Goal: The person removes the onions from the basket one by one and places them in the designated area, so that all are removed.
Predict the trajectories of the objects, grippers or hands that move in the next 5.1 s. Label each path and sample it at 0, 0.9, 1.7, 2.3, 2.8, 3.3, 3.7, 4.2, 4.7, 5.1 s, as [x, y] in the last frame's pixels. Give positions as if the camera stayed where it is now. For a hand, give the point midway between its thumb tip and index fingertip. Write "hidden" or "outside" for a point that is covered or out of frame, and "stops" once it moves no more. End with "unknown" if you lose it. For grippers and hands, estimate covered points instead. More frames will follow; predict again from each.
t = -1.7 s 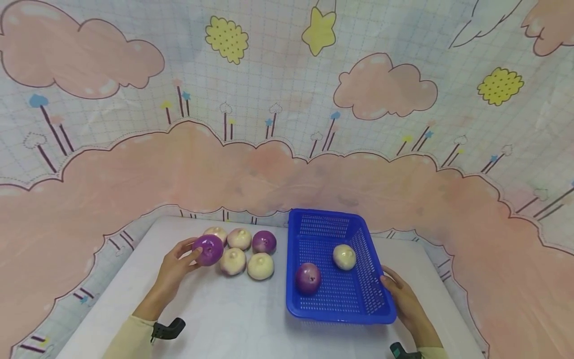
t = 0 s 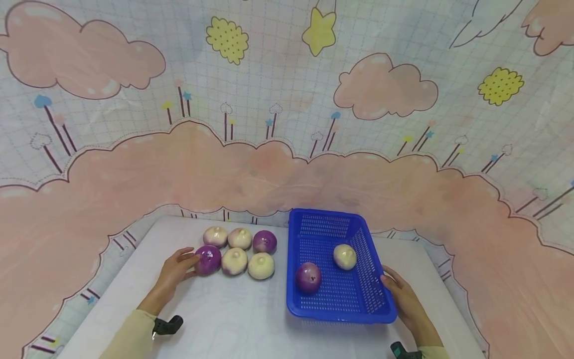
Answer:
left hand: [190, 252] [197, 236] [240, 232] [278, 224] [302, 222] [323, 227] [326, 225] [328, 228] [329, 240] [331, 246]

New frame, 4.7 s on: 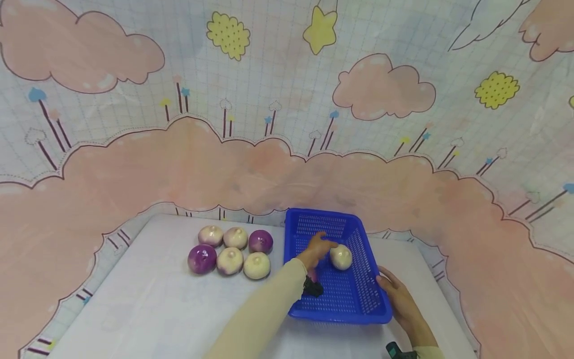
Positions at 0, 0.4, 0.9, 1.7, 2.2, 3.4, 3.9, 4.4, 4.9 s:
white onion: [341, 257] [341, 257] [341, 255] [343, 258] [342, 258] [347, 237] [340, 235] [329, 233] [303, 229]
left hand: [325, 239] [327, 245] [330, 248] [334, 254] [333, 253] [337, 234] [329, 232] [316, 230] [290, 227]

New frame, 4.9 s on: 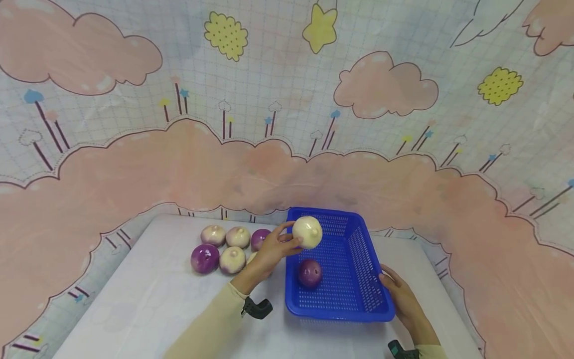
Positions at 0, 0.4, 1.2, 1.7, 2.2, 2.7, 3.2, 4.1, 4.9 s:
white onion: [307, 232] [292, 238] [271, 256] [261, 277] [259, 288] stops
left hand: [294, 231] [278, 236] [256, 254] [246, 273] [245, 284] [244, 288] [232, 280] [256, 249] [292, 241]

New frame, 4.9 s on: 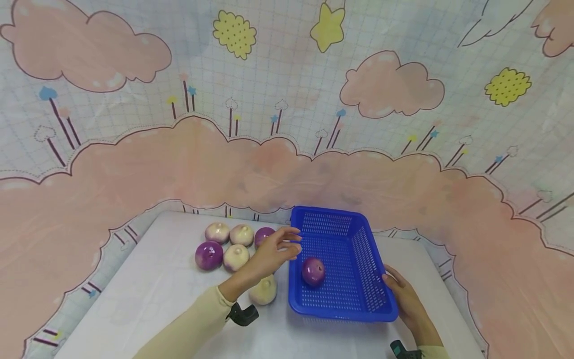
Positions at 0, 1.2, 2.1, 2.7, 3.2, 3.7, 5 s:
light purple onion: [313, 272] [313, 272] [313, 272] [318, 279] [319, 287] [319, 287] [329, 264]
left hand: [295, 239] [323, 254] [324, 264] [318, 279] [317, 279] [318, 282] [322, 257]

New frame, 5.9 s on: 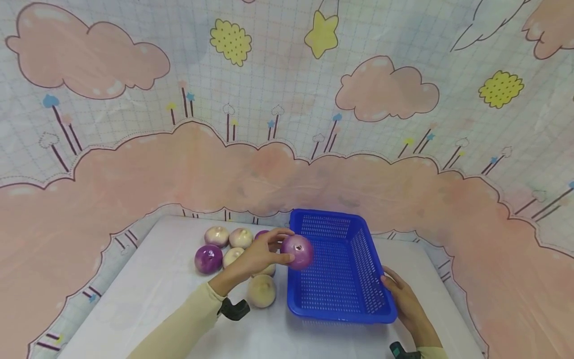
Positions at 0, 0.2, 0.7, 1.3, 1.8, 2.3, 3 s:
light purple onion: [297, 252] [288, 252] [265, 248] [250, 258] [235, 271] [231, 282] [232, 289]
left hand: [288, 246] [279, 245] [255, 244] [239, 252] [226, 266] [222, 277] [223, 285]

